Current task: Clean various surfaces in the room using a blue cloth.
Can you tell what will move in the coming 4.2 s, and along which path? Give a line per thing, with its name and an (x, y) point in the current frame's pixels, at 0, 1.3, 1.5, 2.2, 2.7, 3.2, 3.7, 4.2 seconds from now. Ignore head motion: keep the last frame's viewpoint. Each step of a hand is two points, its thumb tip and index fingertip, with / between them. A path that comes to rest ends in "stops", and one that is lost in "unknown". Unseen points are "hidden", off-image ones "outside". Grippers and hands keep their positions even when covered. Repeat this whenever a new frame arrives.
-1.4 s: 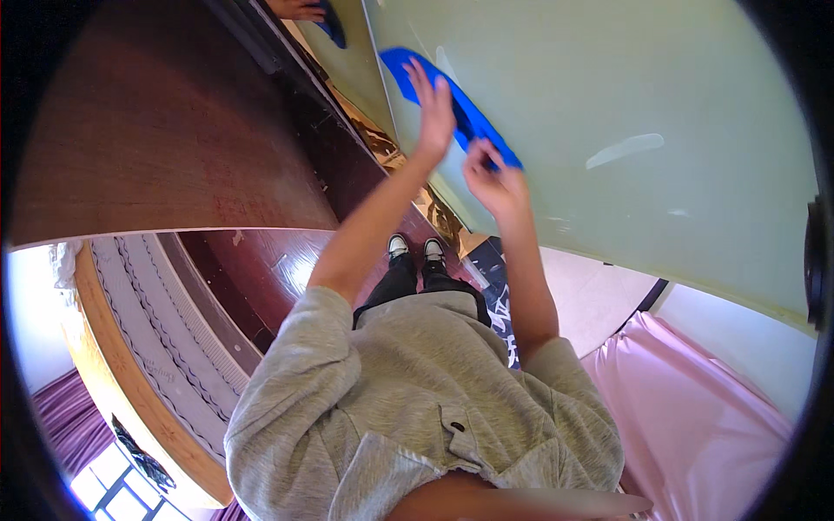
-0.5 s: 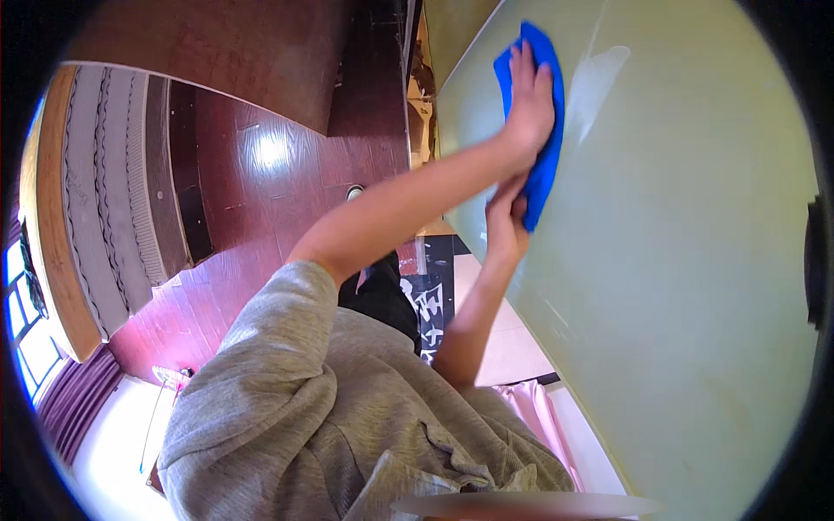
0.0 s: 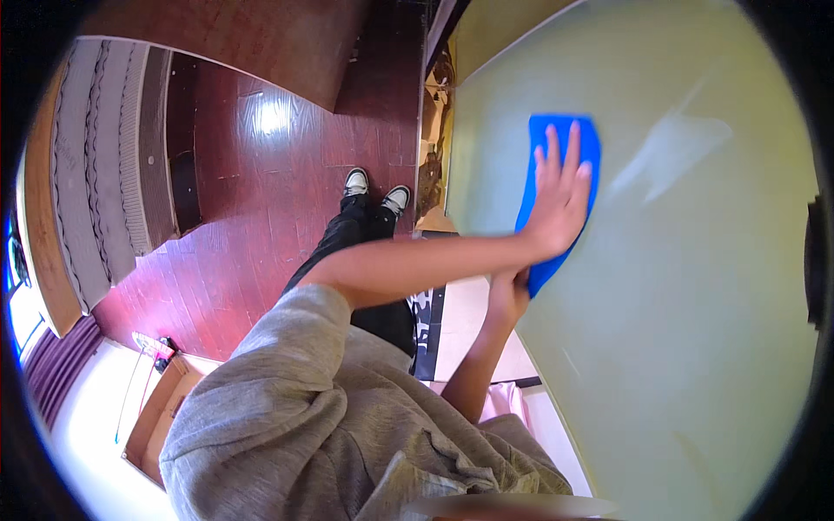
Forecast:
blue cloth: (560, 189) (543, 119) (515, 219) (516, 131) (498, 137) (484, 185) (479, 119) (458, 211)
left hand: (589, 166)/(569, 125) (551, 110)/(532, 79) (524, 199)/(509, 173) (520, 108)/(505, 90) (503, 114)/(489, 100) (484, 162)/(475, 149) (479, 96)/(475, 88) (384, 215)/(384, 214)
right hand: (529, 258)/(532, 240) (510, 189)/(510, 173) (500, 271)/(502, 260) (503, 192)/(498, 174) (487, 183)/(484, 166) (482, 227)/(481, 215) (474, 154)/(476, 141) (469, 230)/(470, 221)

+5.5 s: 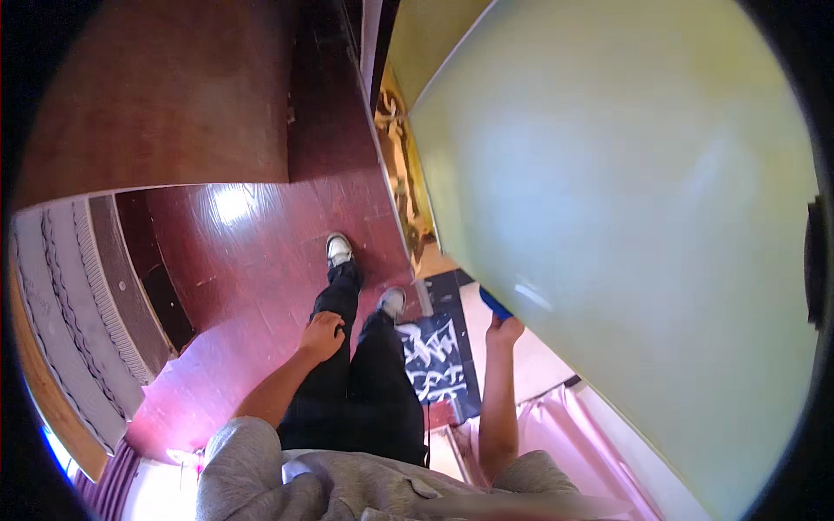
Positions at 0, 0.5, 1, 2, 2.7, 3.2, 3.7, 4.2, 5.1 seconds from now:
blue cloth: (495, 305) (640, 399) hidden (634, 360) (483, 251) (463, 232) (397, 376) (284, 454) (26, 306)
left hand: (338, 331)/(339, 323) (409, 350)/(409, 339) unknown
right hand: (517, 297)/(517, 287) (609, 396)/(630, 381) unknown

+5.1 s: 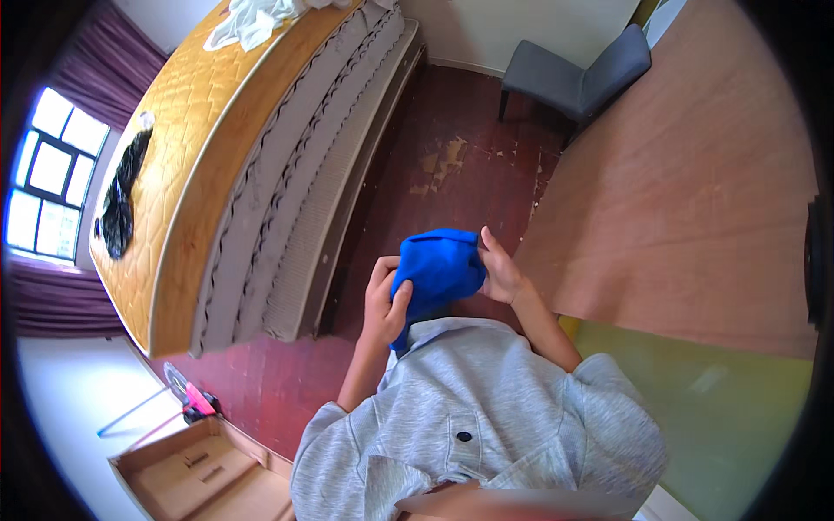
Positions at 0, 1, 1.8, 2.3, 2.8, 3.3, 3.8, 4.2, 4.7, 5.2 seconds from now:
blue cloth: (438, 271) (482, 89) (520, 36) (565, 27) (594, 33) (637, 53) (639, 62) (638, 56) stops
left hand: (409, 279)/(410, 275) (472, 93)/(482, 86) (498, 26)/(509, 24) (544, 19)/(553, 18) (577, 21)/(583, 22) (632, 36)/(635, 37) (645, 49)/(649, 51) (633, 48)/(639, 43) (630, 42)/(631, 39) (632, 52)/(643, 47)
right hand: (484, 231)/(447, 249) (510, 88)/(508, 74) (546, 49)/(547, 46) (585, 38)/(593, 38) (612, 49)/(619, 49) (652, 79)/(653, 82) (648, 84)/(651, 87) (628, 66)/(638, 60) (634, 62)/(641, 60) (635, 54)/(649, 54)

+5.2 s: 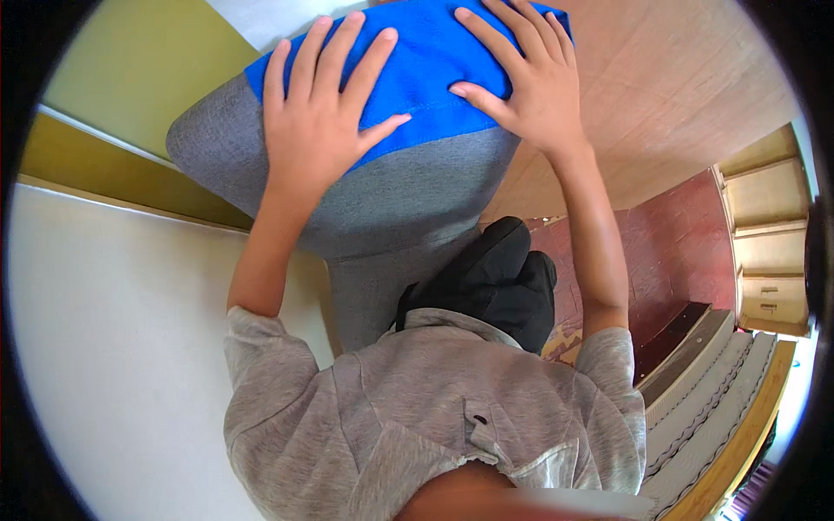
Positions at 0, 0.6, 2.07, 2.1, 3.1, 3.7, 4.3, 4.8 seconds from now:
blue cloth: (410, 76) (285, 115) (355, 76) (349, 73) (417, 234) (490, 93) (467, 152) (458, 219)
left hand: (384, 109)/(387, 44) (209, 167)/(187, 128) (281, 134)/(242, 110) (278, 110)/(243, 81) (391, 249)/(401, 236) (457, 100)/(501, 71) (475, 170)/(494, 158) (450, 238)/(462, 228)
right hand: (467, 84)/(474, 15) (256, 147)/(232, 112) (399, 102)/(381, 70) (385, 88)/(369, 42) (431, 243)/(427, 239) (513, 100)/(541, 70) (489, 167)/(503, 155) (469, 224)/(477, 205)

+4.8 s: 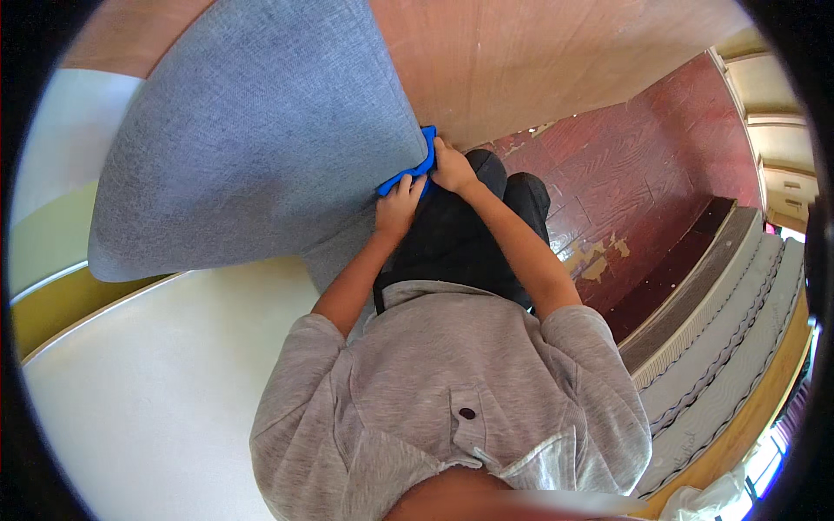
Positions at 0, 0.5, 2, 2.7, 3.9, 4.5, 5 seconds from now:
blue cloth: (414, 167) (364, 217) (338, 250) (411, 191) (413, 189) (444, 259) (467, 249)
left hand: (410, 191)/(420, 176) (335, 245)/(339, 230) (312, 256)/(304, 249) (412, 216)/(417, 189) (402, 205)/(395, 196) (445, 276)/(437, 279) (471, 286)/(466, 286)
right hand: (431, 166)/(433, 143) (381, 232)/(366, 217) (347, 247)/(340, 241) (443, 174)/(435, 166) (445, 187)/(438, 184) (619, 270)/(611, 272) (612, 175)/(603, 177)

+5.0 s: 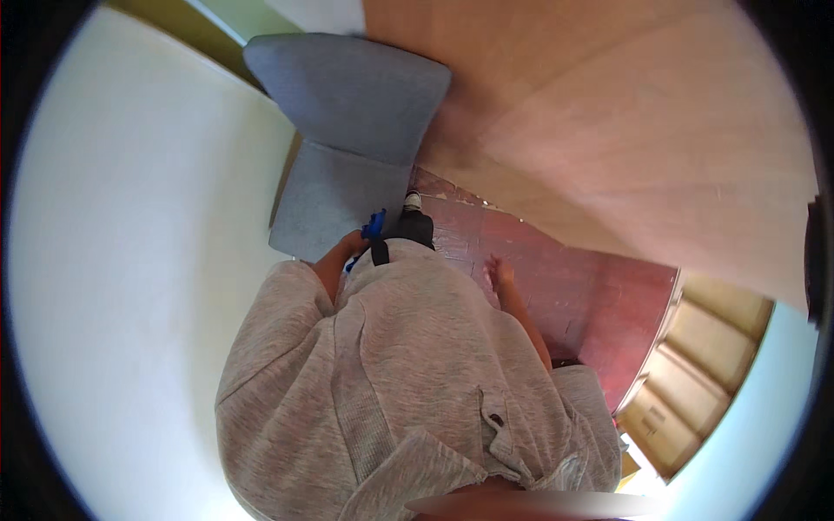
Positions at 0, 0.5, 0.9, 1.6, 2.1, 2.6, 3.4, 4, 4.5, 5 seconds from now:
blue cloth: (371, 229) (386, 226) (393, 259) (364, 226) (364, 222) (282, 208) (348, 254) (306, 254) (390, 217) (280, 242)
left hand: (359, 248)/(355, 248) (377, 253)/(372, 241) (400, 302)/(392, 288) (396, 259)/(373, 246) (365, 246)/(362, 228) (279, 219)/(272, 211) (359, 260)/(340, 265) (324, 275)/(314, 274) (401, 233)/(403, 232) (349, 223)/(347, 214)
right hand: (480, 256)/(475, 254) (409, 203)/(408, 211) (398, 234)/(392, 221) (385, 211)/(368, 194) (370, 214)/(348, 212) (282, 195)/(270, 189) (355, 242)/(349, 243) (314, 263)/(310, 264) (390, 204)/(388, 215) (281, 215)/(272, 224)

